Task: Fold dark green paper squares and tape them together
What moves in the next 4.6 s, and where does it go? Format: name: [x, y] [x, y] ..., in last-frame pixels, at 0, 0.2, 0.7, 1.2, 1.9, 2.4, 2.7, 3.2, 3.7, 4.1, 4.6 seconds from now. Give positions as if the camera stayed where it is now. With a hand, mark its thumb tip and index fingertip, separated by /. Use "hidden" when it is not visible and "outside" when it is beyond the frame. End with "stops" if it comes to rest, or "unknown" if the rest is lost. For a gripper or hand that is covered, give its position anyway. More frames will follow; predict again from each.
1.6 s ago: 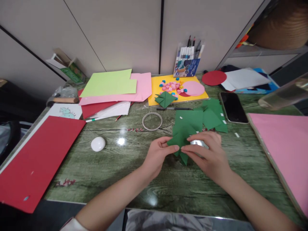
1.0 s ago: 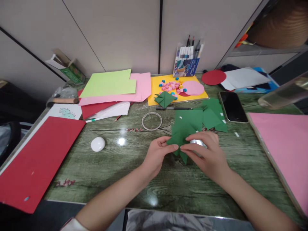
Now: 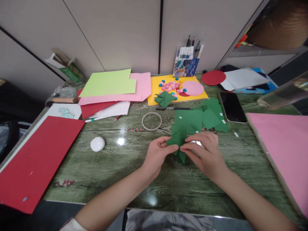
dark green folded paper assembly: [179, 141] [179, 141] [179, 141] [177, 136] [171, 131] [175, 134] [179, 133] [179, 134] [181, 135] [180, 139] [178, 144]
left hand: [180, 147]/[178, 141] [179, 146]/[178, 141] [178, 145]/[177, 139] [173, 139]/[173, 135] [170, 137]/[165, 134] [175, 142]/[169, 133] [174, 141]/[174, 135] [174, 138]/[169, 129] [174, 140]/[172, 138] stops
right hand: [185, 148]/[183, 148] [186, 147]/[184, 148] [184, 148]/[184, 148] [193, 140]/[193, 140] [185, 154]/[188, 153] [190, 136]/[189, 146] [188, 140]/[187, 142] [187, 140]/[187, 141] [185, 142]/[184, 142] [184, 143]/[183, 145] [183, 145]/[181, 143]

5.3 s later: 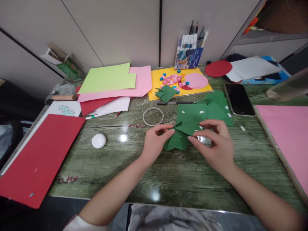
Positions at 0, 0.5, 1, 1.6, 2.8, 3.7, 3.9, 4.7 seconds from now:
dark green folded paper assembly: [180, 133] [182, 136] [183, 138] [183, 149] [185, 150] [189, 149] [190, 147] [192, 143]
left hand: [174, 131]/[173, 127] [179, 137]/[173, 130] [179, 136]/[177, 130] [179, 137]/[183, 135] [180, 138]/[182, 139] [182, 143]/[186, 142] [182, 144]/[187, 142] [177, 145]/[188, 142]
right hand: [192, 138]/[193, 137] [191, 139]/[193, 139] [190, 136]/[191, 135] [190, 139]/[189, 138] [192, 143]/[193, 140] [189, 143]/[198, 141] [190, 144]/[196, 140] [193, 140]/[195, 121]

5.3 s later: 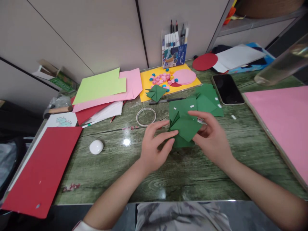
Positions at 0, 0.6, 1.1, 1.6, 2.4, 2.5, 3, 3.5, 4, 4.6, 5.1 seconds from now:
dark green folded paper assembly: [182, 130] [178, 132] [175, 131] [180, 131] [181, 125] [181, 125] [177, 123] [176, 124] [165, 130] [162, 134] [165, 135]
left hand: [171, 140]/[177, 133] [170, 135]/[175, 131] [166, 134]/[169, 129] [170, 136]/[175, 133] [168, 135]/[171, 133] [167, 134]/[171, 133] [163, 131]/[167, 132] [168, 132]/[158, 120] [164, 131]/[158, 125] [166, 133]/[150, 121] [166, 133]/[160, 127]
right hand: [185, 132]/[188, 115] [190, 132]/[182, 135] [188, 134]/[180, 136] [180, 128]/[186, 119] [180, 131]/[186, 111] [180, 132]/[185, 110] [184, 128]/[184, 107] [184, 128]/[191, 110] [178, 134]/[178, 128] [178, 140]/[175, 141] [174, 144]/[168, 142]

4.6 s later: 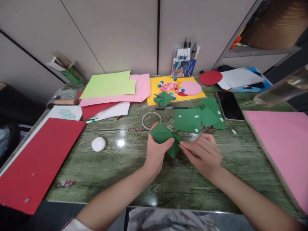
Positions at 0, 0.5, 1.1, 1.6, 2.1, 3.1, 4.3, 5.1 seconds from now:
dark green folded paper assembly: [168, 139] [171, 140] [172, 136] [174, 137] [174, 137] [182, 127] stops
thin white tape roll: [152, 121] [152, 121] [152, 121] [152, 121] [152, 121] [152, 120] [175, 133] [168, 131]
left hand: [173, 138]/[157, 125] [174, 139]/[166, 131] [173, 137]/[165, 128] [180, 145]/[169, 124] [175, 139]/[170, 128] [157, 127]/[157, 117] [178, 149]/[180, 143] [175, 145]/[177, 139]
right hand: [184, 146]/[181, 147] [179, 150]/[174, 147] [177, 155]/[172, 149] [182, 142]/[185, 138] [178, 148]/[183, 133] [194, 129]/[193, 125] [187, 145]/[184, 137] [188, 144]/[181, 134]

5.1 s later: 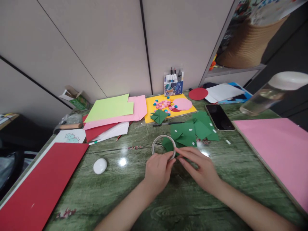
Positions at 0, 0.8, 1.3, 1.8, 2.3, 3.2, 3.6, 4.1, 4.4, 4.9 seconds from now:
dark green folded paper assembly: [177, 142] [177, 142] [177, 142] [177, 142] [171, 150] [167, 148] stops
thin white tape roll: [164, 148] [165, 151] [167, 152] [140, 133] stops
small white tape piece: hidden hidden [181, 159] [183, 156] [185, 154] [172, 154] [172, 151] stops
left hand: [172, 161]/[173, 155] [176, 163]/[176, 158] [177, 169]/[180, 164] [145, 139]/[147, 135] [184, 166]/[182, 154] [167, 152]/[167, 151] [167, 152]/[167, 149] [168, 152]/[167, 150] [169, 153]/[167, 150] [169, 154]/[167, 149]
right hand: [184, 160]/[175, 150] [182, 158]/[182, 158] [185, 155]/[186, 155] [189, 148]/[183, 136] [188, 155]/[196, 135] [182, 169]/[173, 153] [183, 166]/[174, 150] stops

